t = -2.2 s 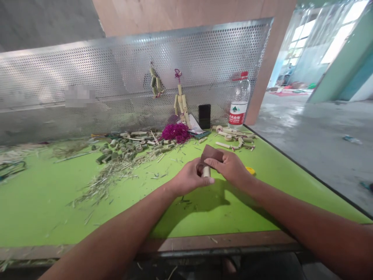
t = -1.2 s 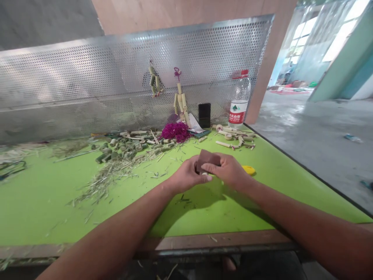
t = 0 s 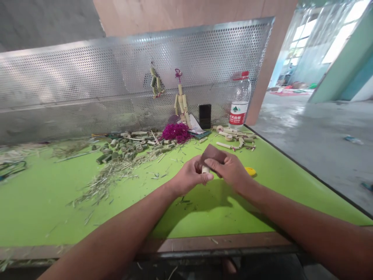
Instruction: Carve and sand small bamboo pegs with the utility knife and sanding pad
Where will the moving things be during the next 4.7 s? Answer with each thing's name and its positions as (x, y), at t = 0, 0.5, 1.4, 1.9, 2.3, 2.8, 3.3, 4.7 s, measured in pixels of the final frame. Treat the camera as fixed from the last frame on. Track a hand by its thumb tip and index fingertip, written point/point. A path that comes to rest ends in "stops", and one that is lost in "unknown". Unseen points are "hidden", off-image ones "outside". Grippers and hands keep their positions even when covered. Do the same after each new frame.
left hand: (217, 177)/(214, 166) (217, 178)/(214, 165) (213, 179)/(208, 159) (213, 178)/(209, 159) (214, 172)/(210, 156) (215, 175)/(212, 159) (216, 177)/(212, 163) (214, 176)/(211, 162)
right hand: (206, 161)/(206, 163) (205, 160)/(207, 164) (205, 162)/(204, 164) (208, 157)/(212, 165) (208, 159)/(216, 170) (206, 161)/(209, 168) (206, 163)/(204, 168) (205, 163)/(203, 166)

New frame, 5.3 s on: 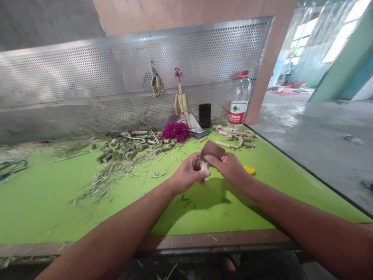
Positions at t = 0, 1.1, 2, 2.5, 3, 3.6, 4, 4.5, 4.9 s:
brown sanding pad: (212, 152) (218, 146) (214, 152) (208, 160) (208, 162) (212, 153) (210, 158) (213, 153) (210, 159)
right hand: (205, 161)/(204, 166) (208, 154)/(212, 163) (207, 157)/(206, 163) (202, 164)/(206, 173) (203, 165)/(209, 174) (204, 162)/(213, 172) (204, 161)/(208, 170) (204, 161)/(211, 172) (204, 163)/(204, 169)

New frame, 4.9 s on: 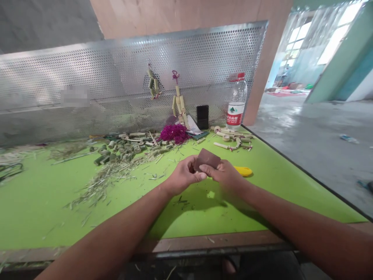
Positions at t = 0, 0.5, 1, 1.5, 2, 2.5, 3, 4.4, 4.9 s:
brown sanding pad: (208, 160) (209, 160) (209, 160) (212, 154) (210, 155) (210, 154) (217, 148) (210, 154) (208, 158)
left hand: (209, 177)/(208, 166) (209, 175)/(208, 164) (208, 176)/(208, 165) (211, 180)/(207, 166) (211, 182)/(203, 171) (212, 182)/(204, 170) (208, 179)/(207, 158) (211, 179)/(208, 162) (211, 179)/(207, 164)
right hand: (202, 164)/(203, 170) (201, 161)/(203, 168) (202, 162)/(202, 169) (203, 160)/(208, 169) (202, 165)/(216, 176) (202, 165)/(214, 175) (210, 152)/(211, 157) (201, 160)/(204, 158) (200, 164)/(207, 168)

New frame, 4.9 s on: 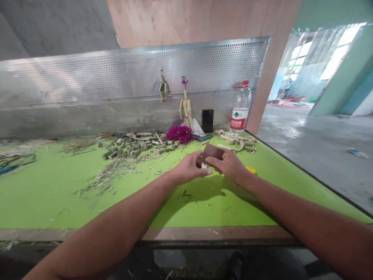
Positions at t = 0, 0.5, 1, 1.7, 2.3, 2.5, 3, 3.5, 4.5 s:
left hand: (215, 173)/(212, 161) (216, 172)/(210, 162) (215, 172)/(209, 163) (216, 173)/(209, 163) (215, 174)/(209, 164) (215, 171)/(211, 161) (216, 172)/(213, 160) (215, 171)/(213, 151) (214, 174)/(213, 159)
right hand: (205, 159)/(211, 165) (205, 161)/(206, 164) (207, 159)/(206, 161) (207, 157)/(211, 165) (205, 161)/(207, 166) (207, 156)/(211, 164) (206, 157)/(213, 164) (213, 151)/(208, 154) (209, 155)/(217, 167)

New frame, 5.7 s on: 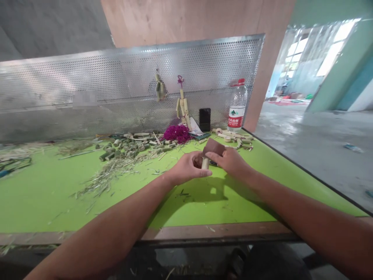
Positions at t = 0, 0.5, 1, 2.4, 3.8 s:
brown sanding pad: (213, 149) (212, 149) (212, 150) (219, 143) (214, 147)
left hand: (213, 174)/(209, 163) (212, 173)/(209, 160) (212, 174)/(207, 164) (212, 172)/(208, 153) (212, 171)/(209, 155)
right hand: (205, 156)/(214, 164) (205, 158)/(211, 165) (205, 159)/(213, 166) (211, 147)/(218, 156) (205, 156)/(214, 164)

